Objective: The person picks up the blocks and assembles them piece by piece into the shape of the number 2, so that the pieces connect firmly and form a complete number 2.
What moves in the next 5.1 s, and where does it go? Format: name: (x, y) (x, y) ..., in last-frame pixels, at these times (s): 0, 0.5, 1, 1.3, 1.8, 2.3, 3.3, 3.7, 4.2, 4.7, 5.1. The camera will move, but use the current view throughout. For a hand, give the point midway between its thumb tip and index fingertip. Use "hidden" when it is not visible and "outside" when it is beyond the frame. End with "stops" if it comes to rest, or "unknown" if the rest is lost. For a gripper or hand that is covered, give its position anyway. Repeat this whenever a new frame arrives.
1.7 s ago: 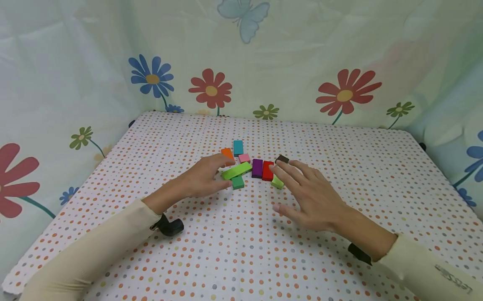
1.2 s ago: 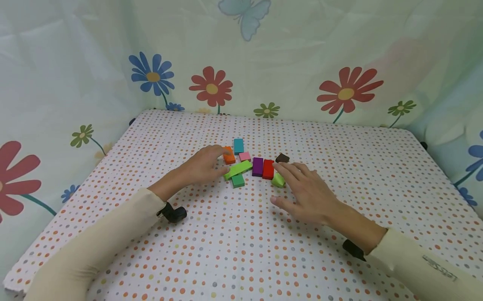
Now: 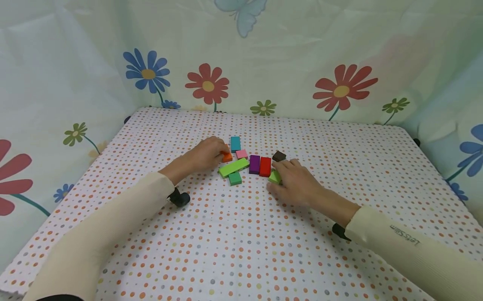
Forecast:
red rectangular block: (265, 166) (265, 166) (265, 165) (266, 165) (266, 165) (264, 173) (258, 210) (259, 217) stops
right hand: (281, 175) (274, 164) (274, 165) (275, 165) (275, 164) (273, 174) (267, 213) (268, 219) stops

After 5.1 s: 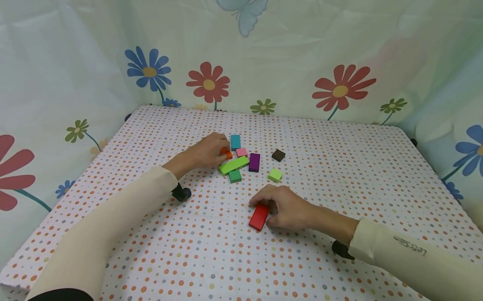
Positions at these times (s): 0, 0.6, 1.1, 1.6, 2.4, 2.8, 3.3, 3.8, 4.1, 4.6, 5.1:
right hand: (268, 214) (271, 213) (272, 215) (271, 222) (277, 224) (277, 226) (277, 226) (275, 217) (272, 206) (266, 184) (257, 167)

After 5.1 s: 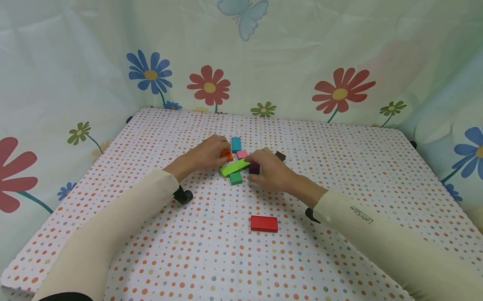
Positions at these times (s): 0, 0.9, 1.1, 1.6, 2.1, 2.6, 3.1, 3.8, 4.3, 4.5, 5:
long lime-green block: (235, 167) (235, 167) (235, 167) (235, 168) (235, 167) (239, 167) (241, 174) (234, 197) (232, 213) (232, 214) (231, 220)
right hand: (257, 169) (251, 165) (251, 165) (251, 166) (251, 164) (255, 166) (257, 176) (252, 202) (251, 217) (250, 218) (250, 222)

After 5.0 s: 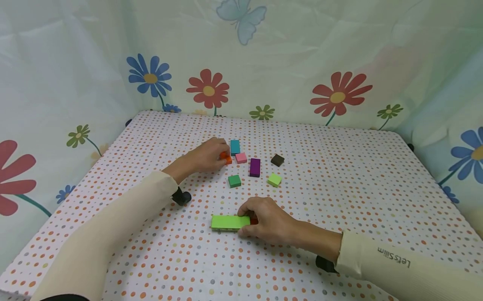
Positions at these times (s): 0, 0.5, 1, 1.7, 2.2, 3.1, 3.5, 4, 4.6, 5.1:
right hand: (249, 225) (252, 227) (252, 228) (252, 220) (261, 192) (272, 163) (268, 166) stops

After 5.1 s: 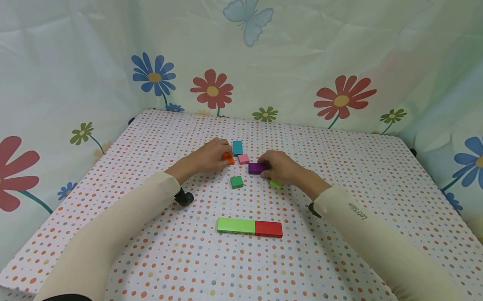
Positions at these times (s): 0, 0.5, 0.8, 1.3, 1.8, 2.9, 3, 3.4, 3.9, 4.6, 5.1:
purple rectangular block: (258, 168) (259, 165) (258, 170) (245, 186) (235, 202) (233, 208) stops
left hand: (241, 161) (241, 161) (241, 161) (241, 161) (241, 161) (240, 161) (240, 161) (241, 160) (241, 161) (239, 168) (248, 212)
right hand: (270, 169) (271, 168) (270, 173) (257, 190) (247, 203) (246, 209) (246, 209) (246, 209) (250, 201) (252, 173) (248, 159)

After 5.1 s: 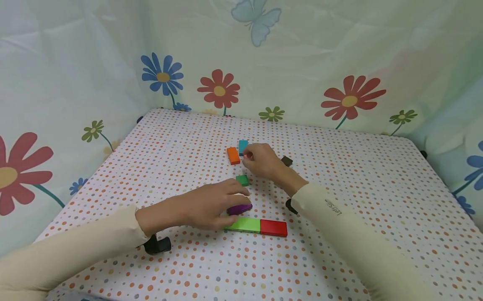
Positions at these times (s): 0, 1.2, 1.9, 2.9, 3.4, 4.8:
orange rectangular block: (233, 156) (231, 154) (234, 151) (244, 155) (248, 170) (260, 196)
left hand: (254, 211) (248, 228) stops
right hand: (254, 158) (244, 163) (247, 157) (257, 157) (264, 171) (273, 195)

